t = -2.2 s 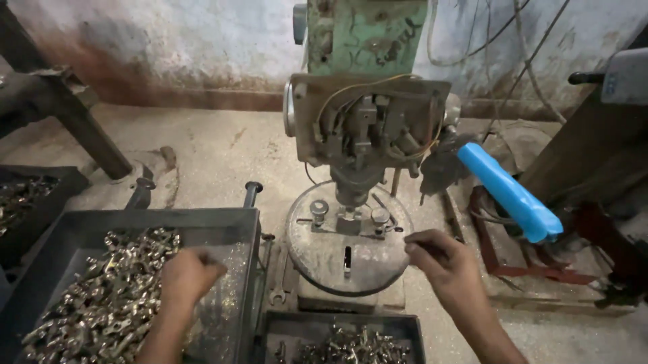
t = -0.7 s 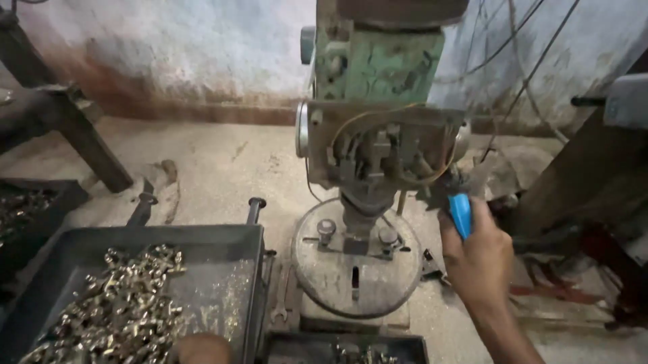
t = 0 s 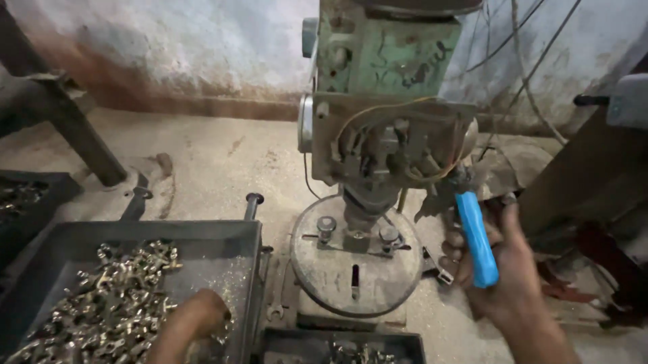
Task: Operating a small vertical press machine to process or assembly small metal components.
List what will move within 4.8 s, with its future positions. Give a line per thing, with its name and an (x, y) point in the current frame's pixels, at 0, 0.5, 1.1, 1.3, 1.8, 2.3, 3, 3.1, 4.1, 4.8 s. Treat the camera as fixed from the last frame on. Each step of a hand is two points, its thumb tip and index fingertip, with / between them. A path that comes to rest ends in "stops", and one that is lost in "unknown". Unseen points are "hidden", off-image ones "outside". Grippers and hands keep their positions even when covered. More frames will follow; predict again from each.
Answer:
blue press lever handle: (476, 239) (531, 228) stops
small brass fitting: (356, 235) (357, 238) (344, 301) (342, 293) (347, 299) (350, 301) (343, 304) (342, 308) (349, 291) hidden
small brass fitting: hidden (309, 272) (322, 310) (310, 303) (317, 303) (319, 304) hidden hidden hidden hidden
left hand: (218, 350)/(206, 343) (295, 281)/(296, 261) (354, 324)/(353, 295) (336, 311)/(340, 285) (342, 314)/(347, 280) (343, 314)/(344, 291) (350, 323)/(336, 254) (345, 328)/(335, 250) (335, 313)/(325, 265) (338, 297)/(334, 265)
right hand: (508, 210)/(456, 218) (366, 256)/(371, 246) (357, 295)/(360, 289) (354, 315)/(351, 276) (352, 320)/(356, 294) (352, 322)/(354, 291) (358, 317)/(350, 289) (357, 322)/(348, 294) (363, 303)/(360, 292) (399, 275)/(397, 264)

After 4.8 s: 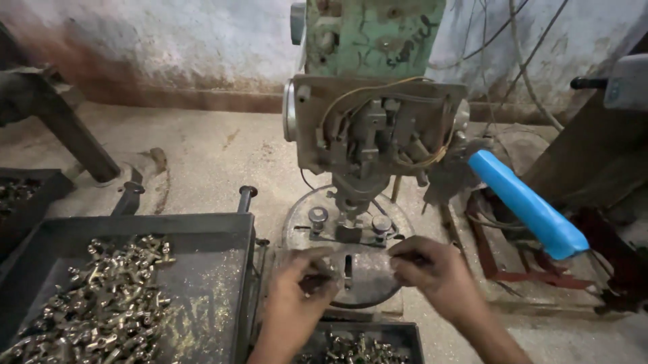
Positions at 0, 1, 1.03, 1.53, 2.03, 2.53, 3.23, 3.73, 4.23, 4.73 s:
blue press lever handle: (526, 203) (526, 203) (526, 203) (466, 199) (445, 195) (527, 203) (527, 203) (527, 203) (455, 198) (450, 192)
small brass fitting: hidden (343, 225) (343, 225) (351, 221) (351, 221) (351, 221) (350, 232) (349, 256) stops
small brass fitting: hidden hidden hidden hidden hidden hidden (294, 242) (347, 225) (339, 257) (339, 257)
left hand: (336, 285)/(331, 253) (337, 233)/(324, 234) (338, 232)/(323, 234) (220, 280)/(211, 268) unknown
right hand: (397, 263)/(395, 252) (439, 225)/(436, 221) (448, 220)/(445, 217) (446, 208)/(459, 198) (424, 196)/(424, 200) (446, 222)/(422, 223) (360, 256)/(365, 239) (438, 225)/(440, 218) (440, 206)/(460, 193) (431, 197)/(434, 195)

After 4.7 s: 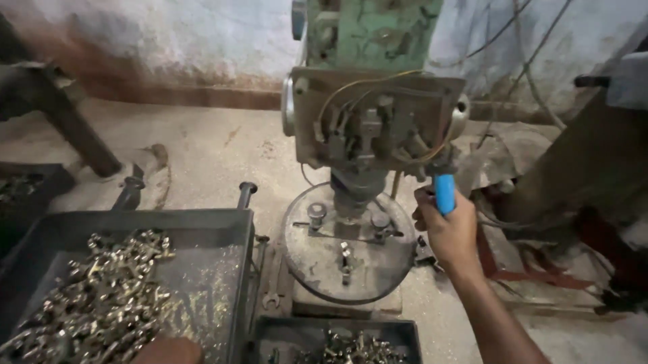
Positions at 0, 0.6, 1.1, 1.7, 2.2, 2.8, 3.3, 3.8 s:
blue press lever handle: (444, 195) (522, 205) (522, 205) (522, 205) (451, 207) (455, 226) (518, 211) (518, 211)
small brass fitting: hidden (255, 241) (290, 239) (344, 226) stops
small brass fitting: hidden hidden hidden hidden hidden hidden (249, 244) (288, 239)
left hand: (216, 329)/(220, 316) (274, 245)/(268, 237) (284, 252)/(283, 236) (341, 232)/(327, 226) (224, 311)/(219, 292) (190, 358)/(187, 356) (240, 235)/(246, 224) (283, 251)/(283, 233)
right hand: (426, 200)/(429, 198) (369, 263)/(363, 230) (343, 281)/(348, 269) (562, 189)/(562, 185) (425, 212)/(433, 208) (463, 205)/(424, 209) (360, 250)/(363, 233) (359, 278)/(359, 264)

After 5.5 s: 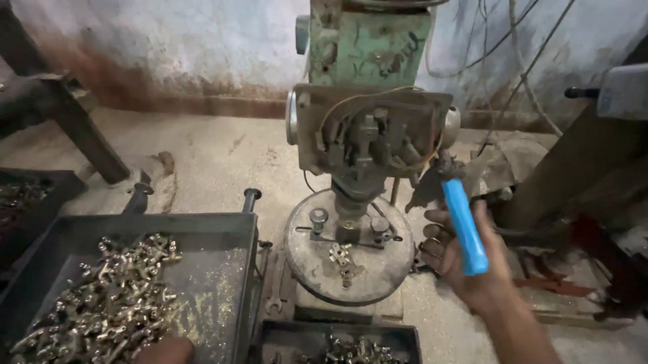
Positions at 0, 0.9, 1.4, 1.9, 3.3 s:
blue press lever handle: (465, 226) (509, 210) (509, 210) (509, 210) (459, 228)
small brass fitting: (348, 224) (343, 244) (341, 246) hidden hidden
small brass fitting: hidden (289, 244) (315, 248) (337, 240) (346, 229)
left hand: outside/(181, 349) (286, 258)/(286, 245) (309, 267)/(309, 255) (329, 253)/(326, 239) (189, 340)/(194, 327)
right hand: (448, 218)/(423, 217) (361, 263)/(366, 255) (351, 267)/(353, 253) (384, 266)/(381, 255) (450, 228)/(431, 233)

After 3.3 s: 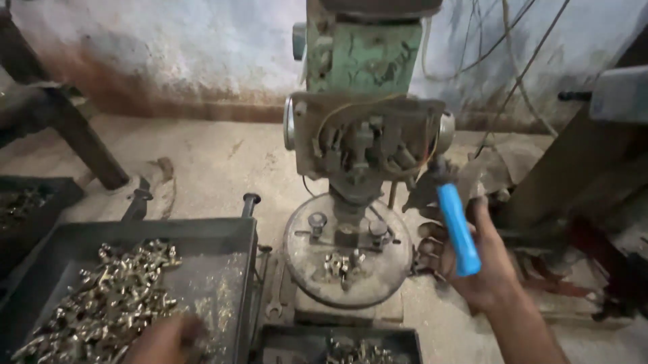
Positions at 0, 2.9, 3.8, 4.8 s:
blue press lever handle: (458, 229) (500, 210) (500, 210) (489, 198)
small brass fitting: hidden hidden (330, 236) (344, 227)
left hand: (190, 339)/(195, 326) (186, 344)/(181, 334) (319, 251)/(321, 237) (340, 232)/(324, 238)
right hand: (449, 228)/(430, 233) (359, 257)/(359, 236) (431, 226)/(430, 222) (478, 193)/(488, 160)

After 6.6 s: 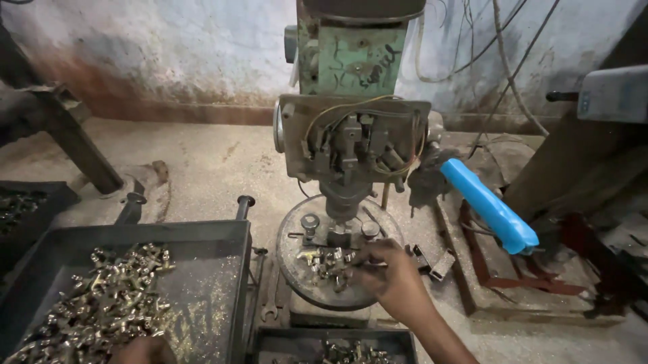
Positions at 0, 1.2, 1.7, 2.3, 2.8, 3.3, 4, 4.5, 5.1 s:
blue press lever handle: (489, 205) (489, 205) (432, 207) (477, 216) (477, 216) (477, 216) (433, 206) (457, 230) (494, 209)
small brass fitting: hidden (341, 230) (338, 232) (338, 232) (341, 244) hidden hidden hidden hidden
small brass fitting: hidden hidden hidden hidden (305, 232) (337, 232) (341, 231) stops
left hand: (166, 357)/(162, 358) (338, 237)/(326, 237) (197, 352)/(194, 343) (194, 321)/(195, 323) (299, 246)/(301, 233) (337, 247)/(331, 238) (199, 341)/(197, 333) (172, 356)/(176, 337) (176, 309)/(168, 302)
right hand: (352, 275)/(357, 265) (548, 181)/(535, 140) (406, 215)/(416, 202) (413, 227)/(396, 226) (347, 264)/(351, 254) (467, 201)/(470, 193) (409, 211)/(415, 210) (447, 212)/(418, 212) (353, 254)/(357, 249)

